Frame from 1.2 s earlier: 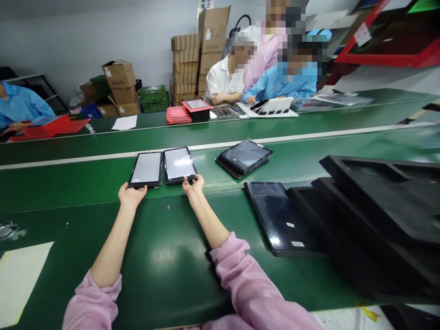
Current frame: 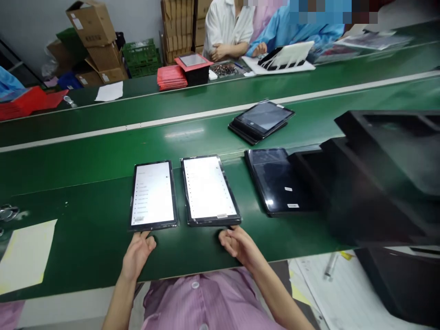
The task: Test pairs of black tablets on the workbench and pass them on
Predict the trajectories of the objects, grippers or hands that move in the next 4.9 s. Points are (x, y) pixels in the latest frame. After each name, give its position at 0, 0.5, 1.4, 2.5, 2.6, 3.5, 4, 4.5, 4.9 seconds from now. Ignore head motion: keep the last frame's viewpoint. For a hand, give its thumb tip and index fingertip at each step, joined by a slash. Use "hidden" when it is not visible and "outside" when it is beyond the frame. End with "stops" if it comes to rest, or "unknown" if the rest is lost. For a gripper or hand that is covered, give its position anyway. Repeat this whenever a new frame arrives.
black tablet: (153, 194) (158, 202) stops
left hand: (143, 235)/(146, 225) (128, 222)/(130, 212) (139, 202)/(128, 180) (132, 206)/(141, 199) (133, 208)/(143, 202) (172, 181)/(175, 166) (173, 182)/(177, 169) (165, 174)/(165, 173) (173, 162)/(175, 163)
right hand: (226, 227)/(224, 228) (206, 217)/(201, 208) (208, 198)/(199, 202) (212, 187)/(206, 192) (210, 188)/(207, 194) unknown

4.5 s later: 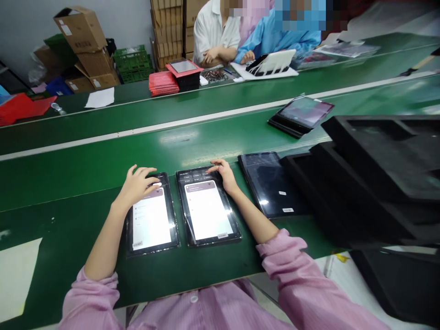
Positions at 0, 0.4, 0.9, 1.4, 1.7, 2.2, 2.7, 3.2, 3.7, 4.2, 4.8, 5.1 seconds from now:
left hand: (158, 183)/(159, 181) (166, 170)/(169, 170) (168, 168)/(167, 175) (165, 167)/(166, 174) (172, 175)/(176, 172) (167, 176)/(172, 172) (158, 178)/(161, 164) (159, 179)/(162, 174) (156, 195)/(162, 172) (158, 194)/(164, 167) (159, 202)/(168, 173) (158, 201)/(169, 188)
right hand: (219, 166)/(208, 171) (220, 165)/(210, 161) (221, 164)/(214, 158) (220, 162)/(213, 161) (219, 162)/(213, 170) (228, 160)/(213, 164) (217, 167)/(207, 170) (207, 190)/(208, 162) (209, 202)/(206, 165) (212, 182)/(216, 166) (218, 188)/(219, 179) (219, 188)/(220, 184)

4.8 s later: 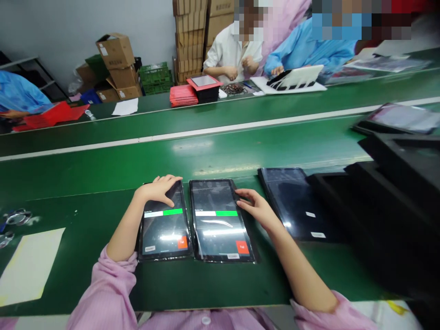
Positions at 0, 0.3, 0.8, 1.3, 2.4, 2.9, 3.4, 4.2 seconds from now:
left hand: (173, 207)/(184, 180) (172, 207)/(184, 195) (171, 206)/(184, 193) (171, 206)/(183, 193) (170, 205)/(183, 189) (174, 208)/(185, 190) (177, 208)/(186, 189) (157, 212)/(162, 179)

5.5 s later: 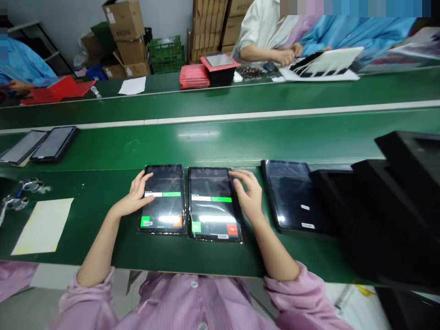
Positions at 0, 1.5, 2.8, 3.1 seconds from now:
left hand: (155, 195)/(153, 174) (176, 175)/(175, 162) (182, 174)/(181, 165) (186, 179)/(190, 174)
right hand: (233, 181)/(225, 176) (235, 183)/(239, 174) (200, 172)/(200, 173) (194, 179)/(191, 170)

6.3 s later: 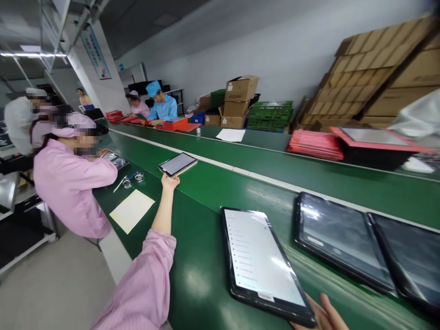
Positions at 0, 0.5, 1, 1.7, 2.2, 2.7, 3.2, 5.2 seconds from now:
black tablet: (262, 259) (260, 260) (287, 296) outside stops
black tablet: (178, 164) (180, 166) (208, 198) (244, 295) stops
left hand: (165, 172)/(171, 170) (176, 174)/(181, 173) (200, 214)/(206, 214) (195, 293)/(204, 295) (207, 317)/(212, 274) (205, 300)/(203, 264) (206, 297)/(206, 263) (291, 329)/(307, 290)
right hand: (312, 287)/(283, 280) (309, 285)/(282, 270) outside outside outside outside outside unknown

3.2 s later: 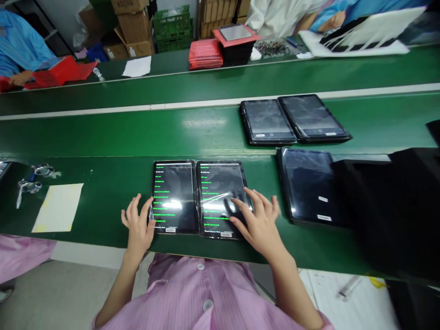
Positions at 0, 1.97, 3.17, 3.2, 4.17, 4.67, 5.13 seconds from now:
left hand: (154, 218)/(152, 198) (202, 194)/(207, 169) (189, 149)/(192, 157) (192, 149)/(194, 157) (197, 159)/(201, 161) (192, 162)/(197, 162) (183, 162)/(186, 153)

